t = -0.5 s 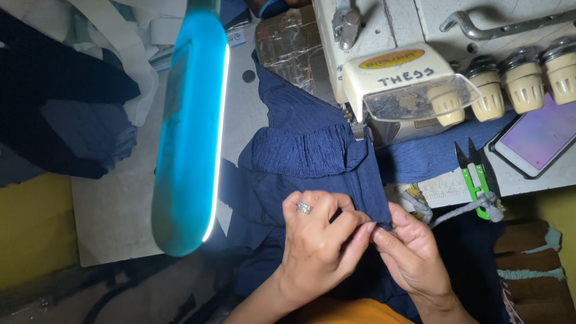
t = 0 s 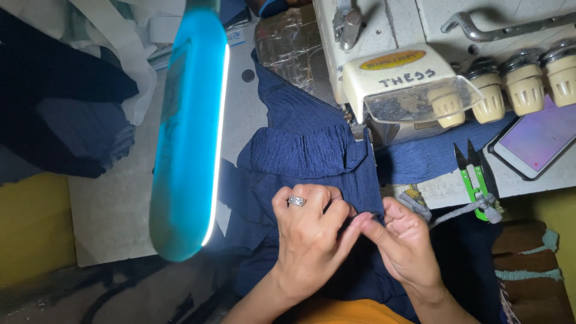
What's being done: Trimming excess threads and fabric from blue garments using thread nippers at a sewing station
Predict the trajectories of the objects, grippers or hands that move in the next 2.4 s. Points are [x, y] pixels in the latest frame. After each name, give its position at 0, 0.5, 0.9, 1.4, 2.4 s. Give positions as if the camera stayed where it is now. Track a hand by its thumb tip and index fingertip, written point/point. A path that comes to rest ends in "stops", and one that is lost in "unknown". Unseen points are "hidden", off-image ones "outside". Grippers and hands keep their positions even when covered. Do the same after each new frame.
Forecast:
navy blue garment: [315, 167] [307, 168] [313, 166] [312, 171] [302, 164]
left hand: [363, 214]/[342, 218] [387, 171]/[350, 159] [356, 204]/[317, 204] [365, 239]/[375, 227] [344, 198]/[345, 194]
right hand: [364, 223]/[363, 207] [375, 213]/[370, 214] [373, 213]/[360, 211] [379, 215]/[367, 213] [366, 226]/[361, 233]

